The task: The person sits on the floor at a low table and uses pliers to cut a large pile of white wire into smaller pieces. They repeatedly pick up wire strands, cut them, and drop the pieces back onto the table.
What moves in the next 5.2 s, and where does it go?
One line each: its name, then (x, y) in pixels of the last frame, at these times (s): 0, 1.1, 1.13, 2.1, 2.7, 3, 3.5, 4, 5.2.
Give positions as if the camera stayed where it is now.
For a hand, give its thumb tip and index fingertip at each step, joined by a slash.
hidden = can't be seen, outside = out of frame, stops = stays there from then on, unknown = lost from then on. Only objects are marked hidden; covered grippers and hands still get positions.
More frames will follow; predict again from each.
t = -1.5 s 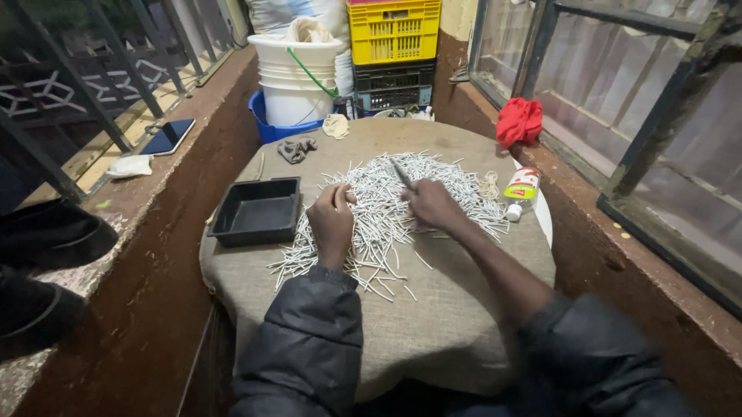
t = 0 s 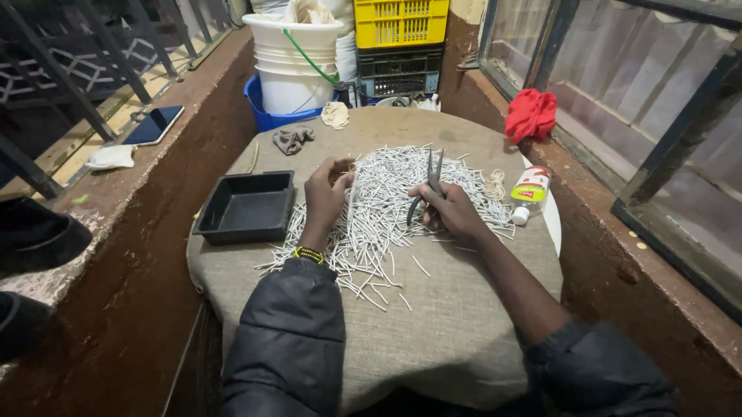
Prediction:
needle-nose pliers: (432, 185) (419, 194) (420, 194) (425, 189) (426, 188) (415, 192) (430, 181) (437, 176) (454, 164)
left hand: (352, 175)/(352, 158) (379, 207)/(379, 200) (379, 204)/(379, 197) (375, 219)/(361, 191) (367, 169)/(361, 176) (351, 162)/(361, 154) (364, 222)/(366, 203) (363, 177)/(358, 167) (362, 166)/(366, 166)
right hand: (421, 189)/(414, 195) (403, 194)/(407, 215) (403, 194)/(406, 216) (414, 188)/(420, 205) (415, 195)/(414, 203) (413, 208)/(409, 193) (430, 188)/(427, 179) (437, 184)/(435, 173) (454, 170)/(451, 160)

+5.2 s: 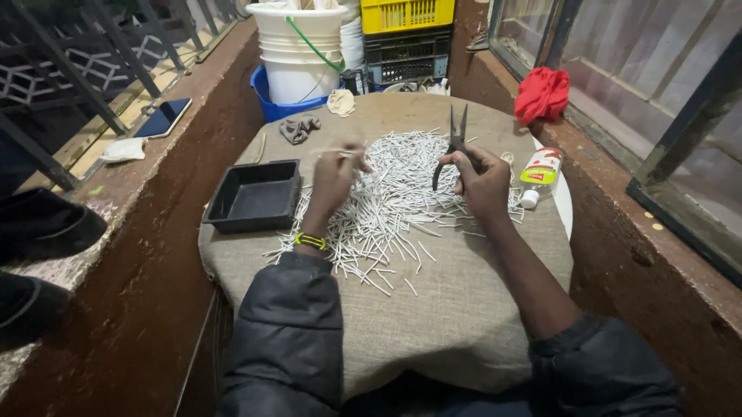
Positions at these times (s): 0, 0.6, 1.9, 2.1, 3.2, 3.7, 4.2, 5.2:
needle-nose pliers: (457, 146) (457, 147) (411, 199) (420, 188) (427, 176) (429, 175) (425, 170) (416, 169)
small bunch of white wire strands: (342, 152) (349, 148) (371, 171) (378, 183) (371, 182) (378, 186) (375, 185) (365, 181)
left hand: (364, 152)/(369, 151) (367, 148)/(370, 137) (404, 164)/(391, 158) (410, 174)/(401, 172) (406, 169)/(398, 166) (414, 171)/(405, 169) (409, 169)/(398, 170) (401, 168)/(387, 168)
right hand: (456, 153)/(454, 143) (456, 154)/(453, 144) (403, 210)/(398, 206) (409, 195)/(407, 189) (417, 191)/(421, 208) (399, 194)/(413, 199) (412, 174)/(421, 196) (408, 182)/(422, 192)

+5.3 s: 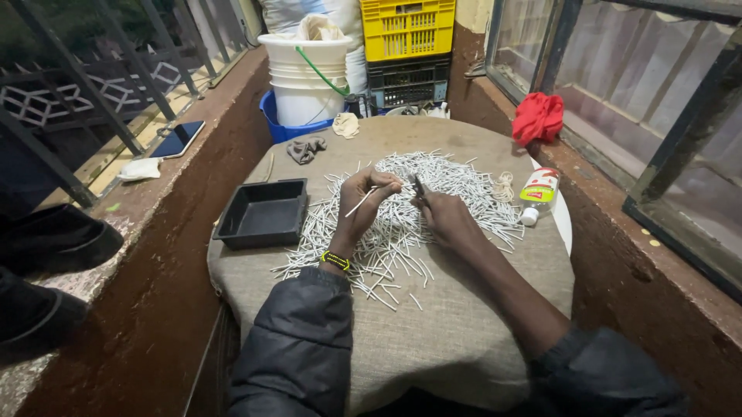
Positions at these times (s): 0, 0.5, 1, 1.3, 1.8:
small bunch of white wire strands: (366, 197) (359, 195) (362, 191) (363, 190) (341, 185)
left hand: (401, 185)/(390, 186) (397, 182)/(387, 180) (395, 181)/(386, 179) (393, 180)/(386, 180) (374, 170)/(366, 171)
right hand: (418, 205)/(424, 212) (427, 196)/(423, 201) (409, 198)/(399, 213) (400, 210)/(401, 224) (417, 200)/(405, 195)

